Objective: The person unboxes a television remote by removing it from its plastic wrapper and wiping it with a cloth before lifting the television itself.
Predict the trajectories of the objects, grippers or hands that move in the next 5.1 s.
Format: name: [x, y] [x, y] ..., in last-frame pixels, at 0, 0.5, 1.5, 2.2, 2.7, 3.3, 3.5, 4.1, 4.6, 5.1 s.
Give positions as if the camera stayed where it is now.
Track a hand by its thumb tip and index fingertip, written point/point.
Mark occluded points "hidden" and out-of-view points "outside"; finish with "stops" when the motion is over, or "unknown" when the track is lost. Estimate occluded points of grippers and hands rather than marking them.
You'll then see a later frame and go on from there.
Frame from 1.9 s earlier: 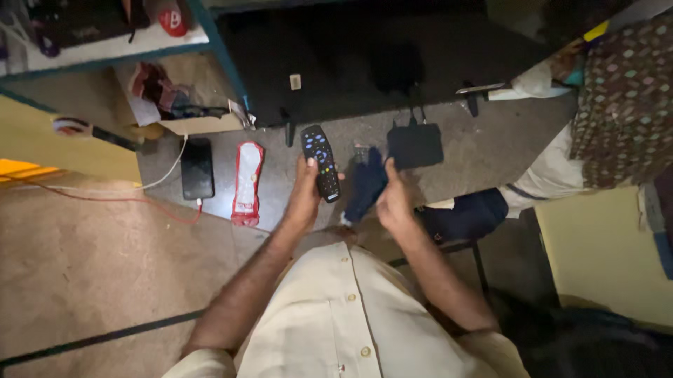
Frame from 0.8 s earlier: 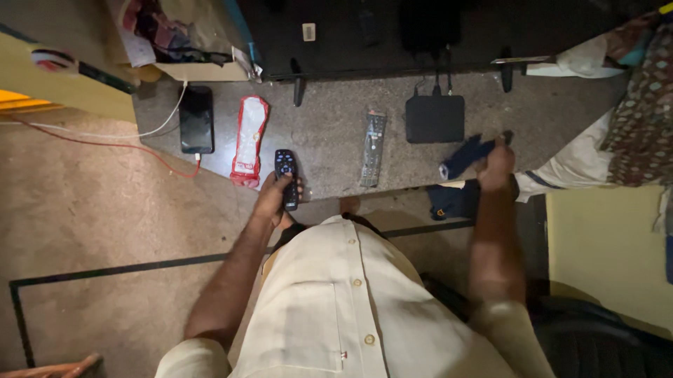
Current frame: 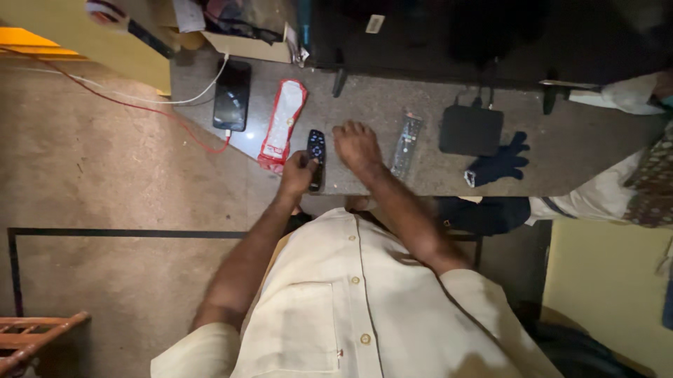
black TV remote with coloured buttons: [316, 160] [323, 155] [338, 149] [297, 102] stops
red-edged plastic remote cover: [282, 126] [282, 126] [282, 126] [259, 145] [229, 152] [236, 168] [261, 172] [343, 192] [359, 202] [353, 187]
left hand: [315, 160]/[313, 157] [321, 160]/[311, 159] [269, 201]/[264, 172] [269, 181]/[266, 178] [259, 180]/[261, 175] [261, 188]/[258, 186] [276, 188]/[271, 184] [338, 214]/[329, 211] [341, 214]/[341, 209] [345, 248]/[339, 229]
right hand: [338, 139]/[339, 134] [371, 153]/[372, 147] [343, 172]/[346, 168] [308, 192]/[313, 182] [283, 180]/[278, 172] [286, 189]/[284, 186] [305, 192]/[304, 189] [346, 198]/[347, 185] [352, 200]/[354, 188] [370, 207]/[374, 198]

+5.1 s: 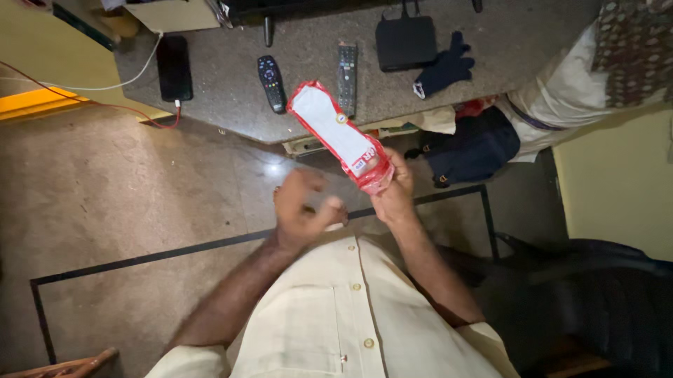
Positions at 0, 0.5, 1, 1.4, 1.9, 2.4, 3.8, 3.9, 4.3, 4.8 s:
red-edged plastic remote cover: [339, 136] [298, 133] [293, 123] [284, 119] [283, 117] [292, 120] [119, 115] [112, 117] [122, 109] [123, 102]
left hand: [353, 209]/[339, 189] [323, 142]/[322, 124] [309, 132]/[319, 118] [293, 125]/[310, 114] [276, 118]/[304, 104] [281, 116]/[306, 101] [90, 131]/[121, 111] [103, 125]/[132, 110] [76, 116]/[122, 101] [60, 93]/[122, 101]
right hand: [373, 162]/[375, 151] [349, 172]/[351, 152] [340, 156]/[341, 140] [329, 153]/[334, 132] [333, 149]/[333, 140] [335, 156]/[335, 141] [162, 149]/[161, 139] [152, 150]/[150, 139] [157, 151]/[159, 140] [131, 146]/[136, 133]

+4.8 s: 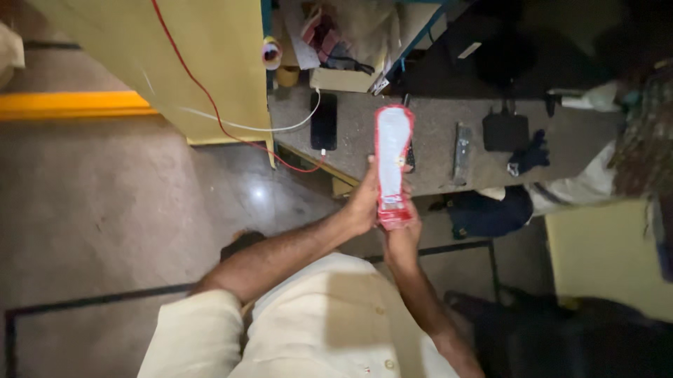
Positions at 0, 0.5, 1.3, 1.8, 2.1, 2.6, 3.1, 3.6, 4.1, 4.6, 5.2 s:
black TV remote with coloured buttons: [410, 155] [410, 155] [410, 155] [410, 155] [410, 155] [410, 155] [410, 155] [410, 155] [410, 155] [417, 228] [426, 258]
red-edged plastic remote cover: [393, 165] [368, 202] [336, 223] [334, 216] [333, 222] [356, 248] [379, 244] [422, 161] [463, 145] [459, 158] [479, 174]
left hand: [368, 155]/[405, 166] [357, 184]/[379, 210] [334, 217]/[343, 239] [337, 213]/[341, 234] [336, 218]/[339, 239] [350, 250]/[357, 263] [373, 253]/[377, 257] [421, 155]/[431, 171] [455, 126]/[470, 149] [460, 144]/[465, 162] [479, 171]/[474, 187]
right hand: [391, 202]/[391, 191] [337, 236]/[340, 227] [312, 244]/[312, 239] [311, 236]/[314, 232] [310, 239]/[307, 236] [324, 267]/[321, 261] [348, 269]/[343, 262] [422, 188]/[436, 184] [443, 162]/[448, 146] [418, 248]/[419, 244] [432, 292]/[448, 282]

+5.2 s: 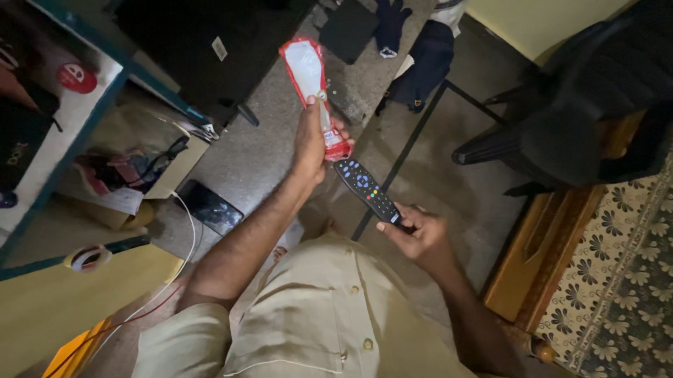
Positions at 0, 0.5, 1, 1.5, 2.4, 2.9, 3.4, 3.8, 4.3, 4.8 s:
black TV remote with coloured buttons: [370, 193] [366, 196] [360, 180] hidden hidden hidden [302, 148] stops
red-edged plastic remote cover: [314, 99] [314, 94] [307, 111] [304, 126] [314, 140] [315, 141] [314, 138] [317, 144] [325, 157] [324, 165]
left hand: [309, 100]/[328, 110] [309, 106]/[332, 119] [288, 105]/[320, 110] [281, 121]/[315, 127] [313, 131]/[329, 141] [317, 131]/[335, 147] [320, 139]/[328, 145] [310, 124]/[326, 127] [304, 120]/[305, 122] [304, 126]/[303, 127]
right hand: [382, 227]/[387, 203] [380, 230]/[383, 212] [359, 198]/[365, 190] [326, 166]/[330, 160] [340, 177]/[342, 168] [344, 185]/[341, 173] [341, 181]/[347, 174] [350, 197]/[347, 189] [361, 197]/[360, 194] [355, 198]/[352, 195]

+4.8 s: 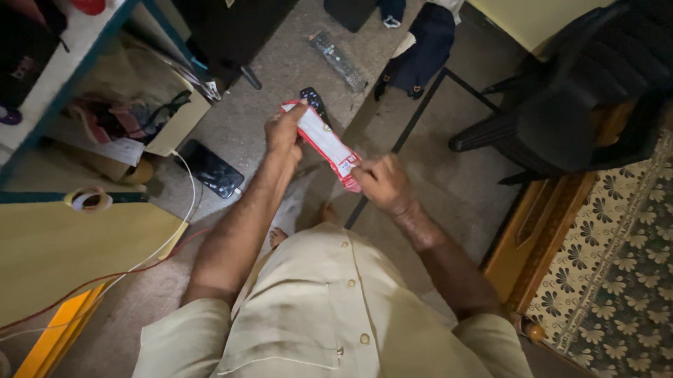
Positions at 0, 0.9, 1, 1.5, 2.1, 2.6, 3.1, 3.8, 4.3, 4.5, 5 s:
black TV remote with coloured buttons: [316, 107] [316, 107] [316, 107] [316, 107] [316, 107] [316, 107] [316, 107] [316, 107] [317, 79] [313, 76] [344, 69]
red-edged plastic remote cover: [324, 143] [316, 155] [317, 156] [316, 129] [315, 129] [320, 125] [329, 130] [319, 146] [275, 123] [265, 116] [267, 101]
left hand: [304, 104]/[303, 105] [283, 113]/[296, 115] [281, 111]/[294, 117] [329, 146]/[332, 126] [326, 133]/[337, 132] [329, 125]/[343, 126] [335, 127]/[342, 132] [325, 138]/[331, 148] [256, 117]/[285, 116] [244, 112]/[271, 107] [248, 93]/[278, 92]
right hand: [356, 176]/[354, 172] [344, 182]/[334, 168] [343, 182]/[333, 170] [346, 162]/[341, 141] [349, 160]/[358, 134] [359, 158]/[366, 147] [356, 169]/[359, 156] [376, 152]/[389, 135] [321, 115]/[332, 98] [318, 107]/[328, 99] [371, 145]/[366, 127]

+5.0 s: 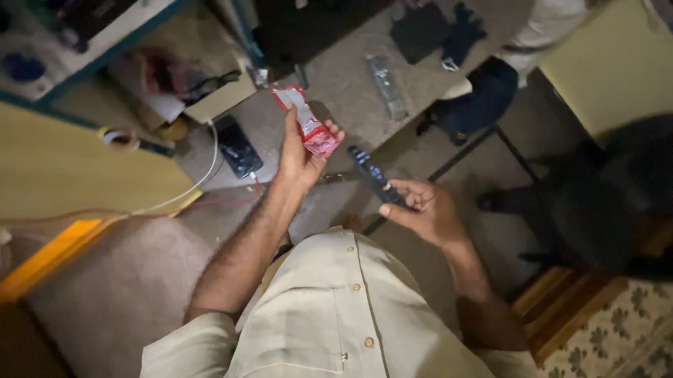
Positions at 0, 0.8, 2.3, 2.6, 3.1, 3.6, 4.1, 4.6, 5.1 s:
black TV remote with coloured buttons: [376, 177] [369, 217] [364, 203] [378, 184] [379, 168] [355, 174] [358, 153] hidden hidden
red-edged plastic remote cover: [305, 121] [333, 121] [361, 133] [379, 155] [374, 173] [354, 180] [356, 162] [367, 195] [365, 193]
left hand: [290, 108]/[318, 115] [330, 126]/[344, 128] [340, 150]/[381, 137] [360, 177]/[398, 160] [368, 181]/[386, 184] [359, 186]/[368, 185] [364, 188]/[370, 169] [357, 198]/[350, 160] [359, 205]/[354, 150]
right hand: [385, 208]/[387, 187] [359, 231]/[373, 210] [353, 248]/[382, 216] [366, 233]/[404, 209] [372, 223]/[381, 205] [362, 226]/[359, 213] [368, 202]/[364, 200] [371, 204]/[372, 193] [371, 202]/[368, 195]

